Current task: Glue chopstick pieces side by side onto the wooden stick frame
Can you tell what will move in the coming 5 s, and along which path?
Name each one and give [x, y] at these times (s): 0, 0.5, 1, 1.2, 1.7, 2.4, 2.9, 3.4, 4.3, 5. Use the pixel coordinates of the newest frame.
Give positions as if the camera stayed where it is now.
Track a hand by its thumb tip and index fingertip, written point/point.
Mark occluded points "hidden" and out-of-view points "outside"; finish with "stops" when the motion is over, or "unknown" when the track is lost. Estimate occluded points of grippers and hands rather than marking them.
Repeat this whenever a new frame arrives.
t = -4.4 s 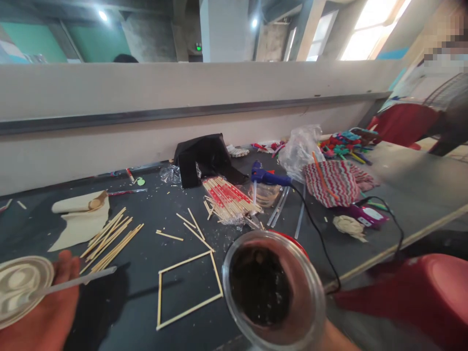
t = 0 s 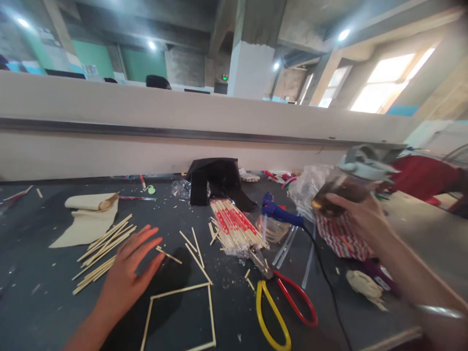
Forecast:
left hand: [162, 258]/[165, 242] [165, 258]/[167, 248] [163, 263]/[167, 257] [172, 276]/[179, 273] [237, 327]/[236, 286] [252, 312]/[242, 278] [222, 279]/[224, 266] [250, 305]/[241, 280] [246, 306]/[243, 283] [246, 308]/[245, 285]

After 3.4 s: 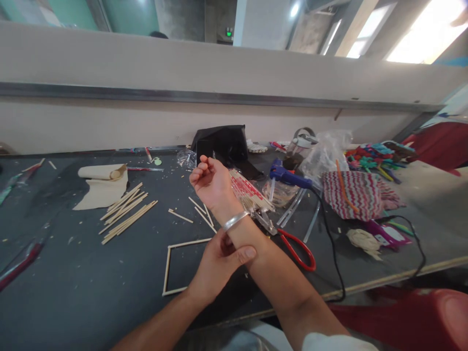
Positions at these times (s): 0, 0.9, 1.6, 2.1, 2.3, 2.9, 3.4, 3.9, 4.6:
pair of chopstick pieces: [205, 213] [205, 213] [205, 213] [205, 213] [205, 213] [205, 213] [205, 213] [212, 199] [216, 203]
short chopstick piece: [181, 216] [181, 216] [181, 216] [181, 216] [181, 216] [181, 216] [181, 216] [186, 207] [171, 193]
left hand: [256, 247]/[248, 231] [252, 248]/[250, 233] [252, 249]/[251, 234] [233, 253]/[239, 232] [177, 246]/[184, 239] [168, 249]/[171, 248] [165, 246]/[169, 246] [185, 211]/[190, 212] [149, 207]/[150, 199]
right hand: [205, 160]/[205, 159] [211, 156]/[209, 155] [210, 154]/[208, 154] [220, 145]/[217, 146] [233, 143]/[223, 150] [231, 246]/[224, 246] [221, 222]/[212, 223] [221, 218]/[216, 220] [282, 188]/[286, 165]

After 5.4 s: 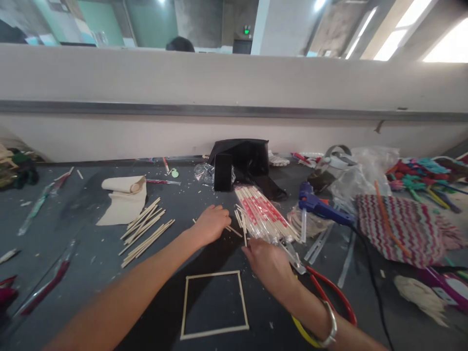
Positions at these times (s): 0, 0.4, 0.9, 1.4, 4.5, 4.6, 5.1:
pair of chopstick pieces: [239, 230] [238, 231] [215, 247] [210, 253] [134, 327] [138, 331] [144, 334]
left hand: [227, 225]/[226, 230] [221, 225]/[223, 228] [215, 242]/[217, 232] [211, 244]/[208, 230] [122, 317]/[112, 292] [132, 319]/[119, 293] [135, 323]/[123, 295]
right hand: [249, 246]/[250, 251] [251, 247]/[251, 255] [226, 270]/[229, 278] [223, 283]/[226, 286] unknown

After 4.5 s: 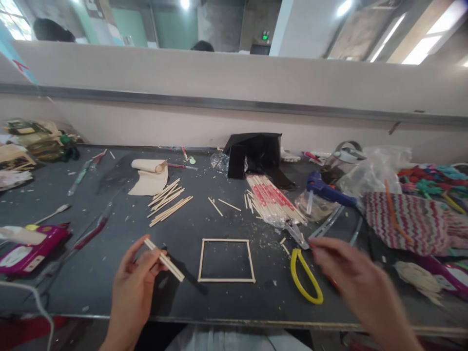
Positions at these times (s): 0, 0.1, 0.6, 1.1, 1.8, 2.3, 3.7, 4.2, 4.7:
pair of chopstick pieces: [165, 259] [168, 263] [171, 267] [172, 268] [172, 268] [174, 269] [173, 265] [172, 263] [189, 277]
left hand: [158, 248]/[148, 234] [164, 251]/[152, 236] [166, 256]/[155, 239] [167, 257]/[156, 238] [167, 256]/[157, 239] [169, 256]/[159, 239] [170, 256]/[150, 234] [168, 256]/[152, 235] [179, 268]/[162, 244]

